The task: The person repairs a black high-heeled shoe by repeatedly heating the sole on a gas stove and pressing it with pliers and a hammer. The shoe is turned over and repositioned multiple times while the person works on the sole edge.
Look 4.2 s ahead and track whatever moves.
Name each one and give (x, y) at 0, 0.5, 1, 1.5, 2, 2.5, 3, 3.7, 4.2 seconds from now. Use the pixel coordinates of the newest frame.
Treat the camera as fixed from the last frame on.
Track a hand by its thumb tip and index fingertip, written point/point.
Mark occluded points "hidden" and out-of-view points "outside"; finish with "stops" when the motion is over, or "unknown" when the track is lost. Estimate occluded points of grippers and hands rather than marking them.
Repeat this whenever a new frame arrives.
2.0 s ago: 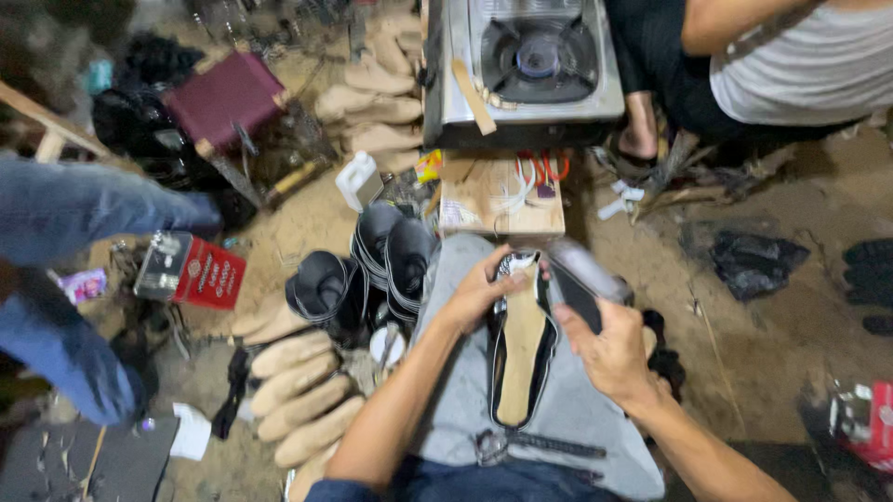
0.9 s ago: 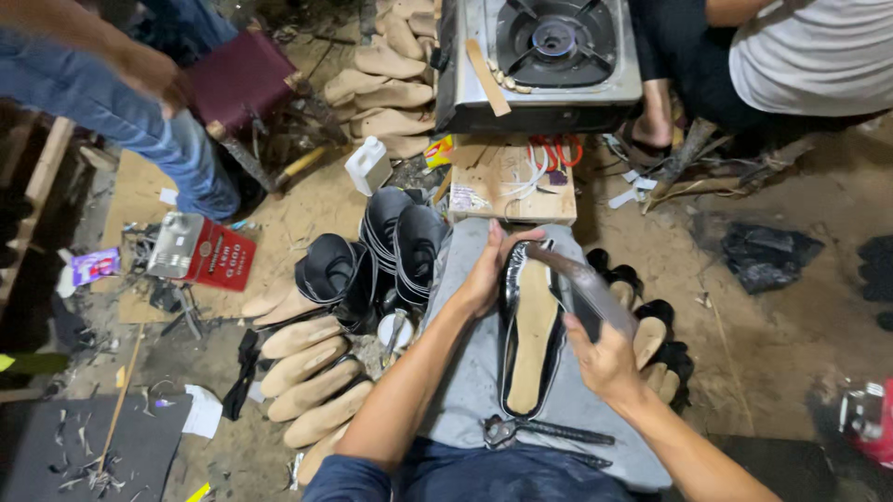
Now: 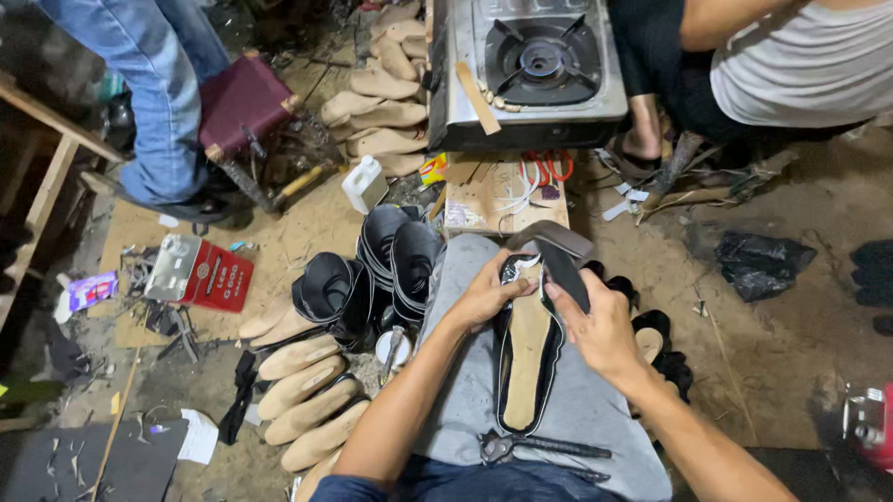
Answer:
black shoe on a wooden last: (527, 344) (526, 342) (526, 285) (525, 243) (526, 237) (527, 244) (498, 269) (485, 270) (495, 284)
black-handled cobbler's hammer: (558, 265) (614, 292) (680, 256) (656, 261) (615, 263) (691, 259) (678, 289) (590, 299) (667, 318)
left hand: (533, 284)/(536, 258) (534, 284)/(535, 256) (542, 282)/(537, 242) (549, 249)/(542, 204) (554, 246)/(552, 195) (556, 257)/(550, 212) (536, 281)/(535, 244) (529, 283)/(524, 243) (529, 291)/(520, 250)
right hand: (549, 297)/(554, 297) (581, 316)/(580, 299) (644, 287)/(646, 272) (629, 302)/(638, 277) (605, 286)/(622, 246) (641, 275)/(652, 268) (634, 295)/(639, 289) (563, 310)/(578, 308) (628, 321)/(627, 296)

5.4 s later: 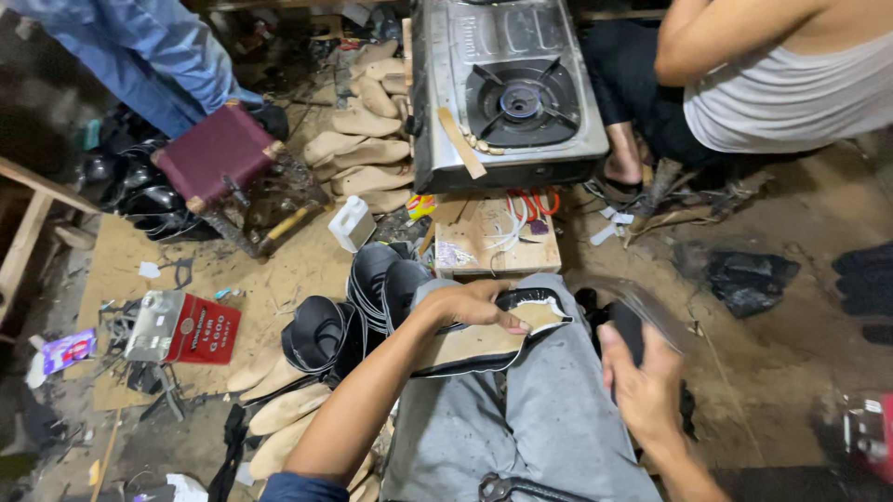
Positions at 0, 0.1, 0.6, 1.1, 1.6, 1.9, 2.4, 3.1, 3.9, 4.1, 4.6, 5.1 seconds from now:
black shoe on a wooden last: (488, 332) (488, 333) (488, 348) (477, 362) (528, 341) (572, 209) (569, 72) (575, 89) (488, 348) (490, 334) (482, 261) (468, 275)
black-handled cobbler's hammer: (631, 323) (691, 354) (594, 234) (512, 238) (512, 245) stops
metal pincer pliers: (527, 489) (527, 489) (527, 489) hidden hidden hidden hidden hidden hidden hidden (502, 458) (531, 259)
left hand: (523, 333)/(525, 295) (524, 334)/(523, 288) (534, 360)/(518, 323) (529, 365)/(515, 328) (515, 299)/(527, 276) (482, 310)/(475, 284) (481, 324)/(489, 311) (481, 319)/(490, 308) (447, 302)/(468, 286) (480, 298)/(475, 277) (488, 253)/(468, 222) (463, 257)/(459, 219)
right hand: (609, 329)/(609, 340) (658, 354)/(646, 350) (579, 243)/(582, 248) (514, 243)/(519, 225) (581, 365)/(526, 353) (597, 240)/(593, 222) (575, 94)/(551, 79) (566, 88)/(573, 66) (541, 363)/(500, 373) (535, 379)/(529, 377) (510, 427)/(508, 434) (499, 278)/(511, 263)

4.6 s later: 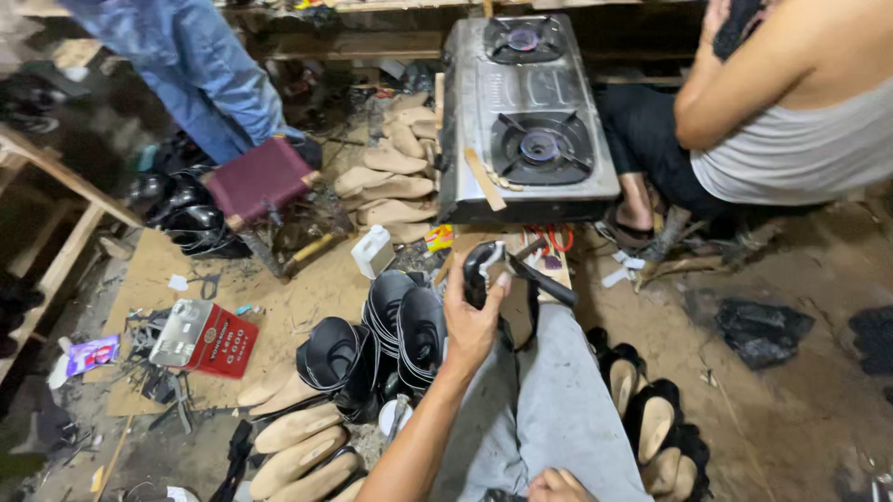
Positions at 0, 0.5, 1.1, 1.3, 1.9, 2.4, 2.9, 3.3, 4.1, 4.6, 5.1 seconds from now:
black shoe on a wooden last: (500, 286) (486, 294) (473, 281) (478, 286) (487, 299) (516, 319) (507, 312) (520, 313) (506, 310) (516, 313) (517, 316)
metal pincer pliers: (508, 496) (544, 278) (506, 246) (505, 248) (543, 346) (595, 340) (536, 325) (547, 297) (528, 297) (534, 300) (535, 312)
left hand: (506, 278)/(488, 249) (483, 277)/(482, 242) (476, 267)/(458, 250) (471, 266)/(459, 260) (500, 302)/(491, 261) (529, 327)/(524, 283) (512, 309)/(507, 271) (528, 303)/(519, 270) (519, 303)/(510, 270) (524, 307)/(516, 273) (511, 287)/(524, 263)
right hand: (517, 464)/(515, 473) (515, 302)/(527, 288) (489, 266)/(500, 262) (490, 268)/(501, 265) (549, 361)/(541, 351) (571, 350)/(564, 359) (526, 330)/(527, 344) (554, 331)/(567, 312) (535, 326)/(553, 313) (556, 333)/(568, 315) (551, 343)/(557, 333)

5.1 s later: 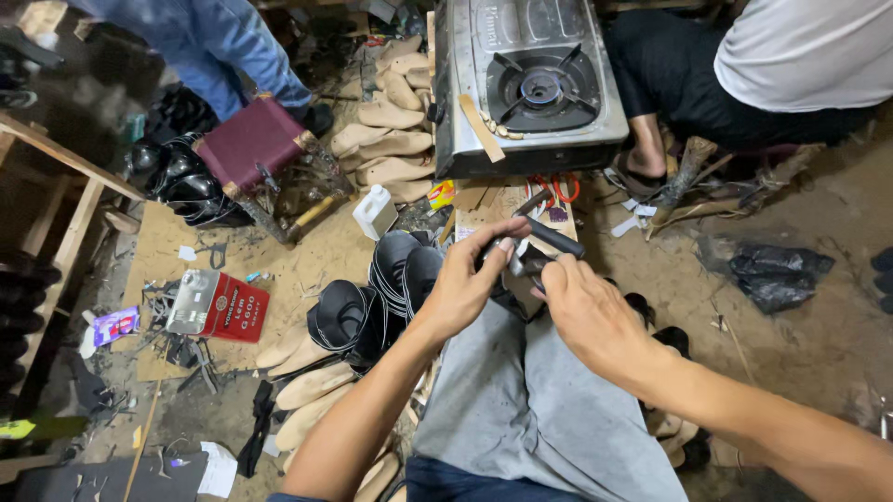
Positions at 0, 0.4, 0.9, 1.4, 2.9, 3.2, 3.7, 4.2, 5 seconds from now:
black shoe on a wooden last: (518, 272) (511, 281) (510, 286) (517, 287) (501, 293) (502, 287) (514, 296) (504, 295) (497, 296)
metal pincer pliers: (537, 266) (575, 256) (541, 248) (551, 324) (547, 279) (530, 256) (545, 338) (520, 311) (509, 313)
left hand: (511, 242)/(524, 217) (503, 260)/(501, 202) (509, 274)/(501, 211) (507, 275)/(502, 210) (491, 289)/(483, 222) (495, 286)/(488, 219) (496, 293)/(492, 227) (486, 285)/(476, 226) (488, 285)/(489, 244)
right hand: (553, 297)/(560, 287) (534, 291)/(552, 272) (523, 264)/(535, 243) (547, 352)/(532, 341) (515, 305)/(530, 283) (516, 275)/(528, 260) (535, 355)/(518, 349) (515, 327)/(534, 315) (498, 327)/(520, 316)

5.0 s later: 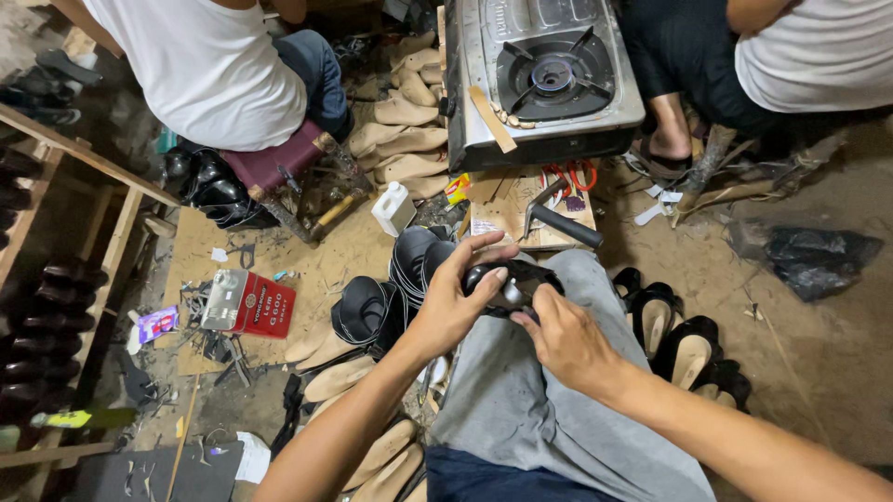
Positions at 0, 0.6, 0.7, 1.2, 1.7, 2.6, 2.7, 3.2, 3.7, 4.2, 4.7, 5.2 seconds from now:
black shoe on a wooden last: (511, 286) (498, 285) (492, 289) (514, 293) (513, 298) (506, 295) (505, 297) (503, 297) (491, 285) (558, 362) (575, 313) (586, 322)
metal pincer pliers: (523, 303) (539, 270) (517, 281) (542, 348) (525, 316) (503, 327) (500, 325) (509, 370) (500, 400) (528, 435) stops
left hand: (501, 275)/(501, 235) (496, 281)/(490, 226) (500, 288)/(494, 232) (494, 293)/(489, 240) (487, 301)/(474, 240) (488, 296)/(487, 257) (483, 305)/(481, 259) (478, 316)/(468, 251) (444, 277)/(443, 258) (492, 247)/(512, 229) (505, 255)/(529, 251) (550, 270)/(552, 279)
right hand: (512, 317)/(534, 305) (512, 286)/(523, 266) (512, 291)/(523, 276) (534, 368)/(522, 358) (535, 351)/(541, 324) (505, 342)/(523, 334) (527, 348)/(530, 336) (504, 363)/(478, 367) (511, 436)/(515, 429) (616, 394)/(562, 380) (608, 384)/(606, 335) (612, 382)/(590, 328)

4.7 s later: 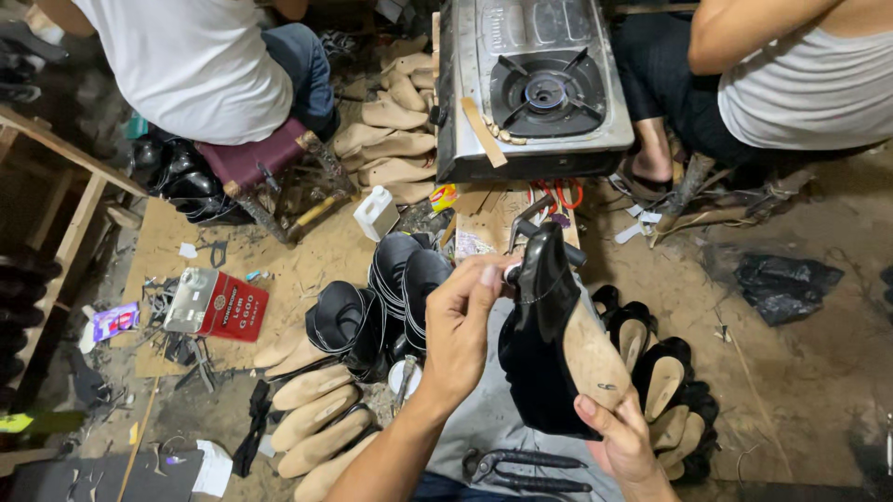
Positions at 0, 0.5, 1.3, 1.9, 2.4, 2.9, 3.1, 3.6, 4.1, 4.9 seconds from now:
black shoe on a wooden last: (558, 335) (568, 344) (568, 339) (565, 328) (596, 203) (600, 57) (603, 57) (605, 57) (602, 58) (526, 295)
left hand: (492, 275)/(516, 271) (537, 293)/(538, 302) (511, 282)/(533, 293) (500, 266)/(497, 276) (497, 290)/(482, 265) (521, 301)/(506, 267) (523, 302)/(508, 268) (524, 301)/(509, 269) (522, 301)/(509, 267) (500, 259)/(490, 238)
right hand: (586, 405)/(585, 355) (590, 404)/(571, 347) (597, 404)/(595, 357) (596, 382)/(592, 343) (623, 239)/(620, 213) (601, 73)/(577, 60) (599, 72)/(573, 60) (597, 71)/(573, 59) (598, 75)/(569, 59) (551, 353)/(526, 360)

